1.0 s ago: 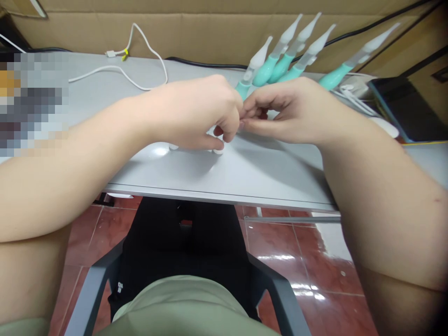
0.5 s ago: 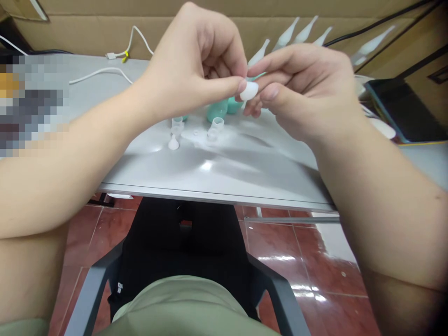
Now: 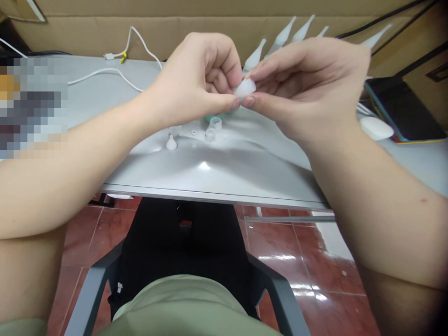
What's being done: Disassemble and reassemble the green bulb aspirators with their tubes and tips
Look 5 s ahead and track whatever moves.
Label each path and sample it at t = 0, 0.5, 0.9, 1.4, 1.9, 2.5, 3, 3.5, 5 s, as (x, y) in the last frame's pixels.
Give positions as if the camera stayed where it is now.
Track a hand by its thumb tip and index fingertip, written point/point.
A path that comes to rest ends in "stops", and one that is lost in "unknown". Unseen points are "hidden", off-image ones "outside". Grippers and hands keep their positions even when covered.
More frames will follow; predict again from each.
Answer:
small white aspirator tip: (245, 89) (244, 85) (239, 93) (242, 85) (242, 83) (242, 85) (243, 84) (241, 78) (245, 87)
left hand: (251, 117)/(232, 94) (252, 106)/(237, 84) (261, 111)/(238, 98) (250, 105)/(237, 91) (264, 100)/(234, 75) (272, 111)/(235, 96) (256, 99)/(239, 98) (246, 85)/(241, 91) (241, 94)/(243, 97)
right hand: (230, 111)/(243, 83) (231, 106)/(242, 81) (227, 111)/(241, 93) (230, 114)/(241, 76) (224, 100)/(248, 89) (225, 102)/(256, 94) (229, 100)/(257, 92) (226, 82)/(242, 89) (235, 100)/(255, 82)

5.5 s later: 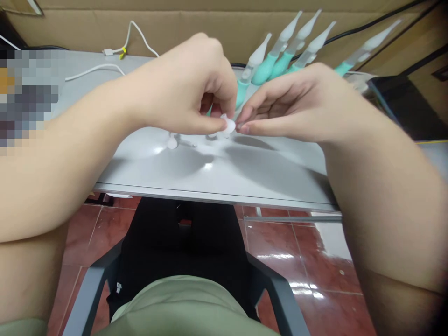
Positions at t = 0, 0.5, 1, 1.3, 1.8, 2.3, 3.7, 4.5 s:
small white aspirator tip: (227, 125) (214, 145) stops
green bulb aspirator with nozzle: (248, 74) (248, 74) (248, 74) (248, 74) (249, 77) (295, 52) (238, 99) (236, 106)
left hand: (224, 121)/(223, 130) (205, 142)/(202, 151) (229, 122)/(213, 133) (250, 20)/(237, 56) (256, 64)/(238, 89) (219, 70)/(232, 78) (219, 105)/(236, 96) (217, 110)/(239, 104)
right hand: (233, 142)/(240, 125) (225, 152)/(230, 147) (237, 102)/(250, 94) (263, 54)/(284, 32) (231, 72)/(251, 79) (296, 14)/(297, 38) (230, 116)/(234, 102) (232, 125)/(224, 115)

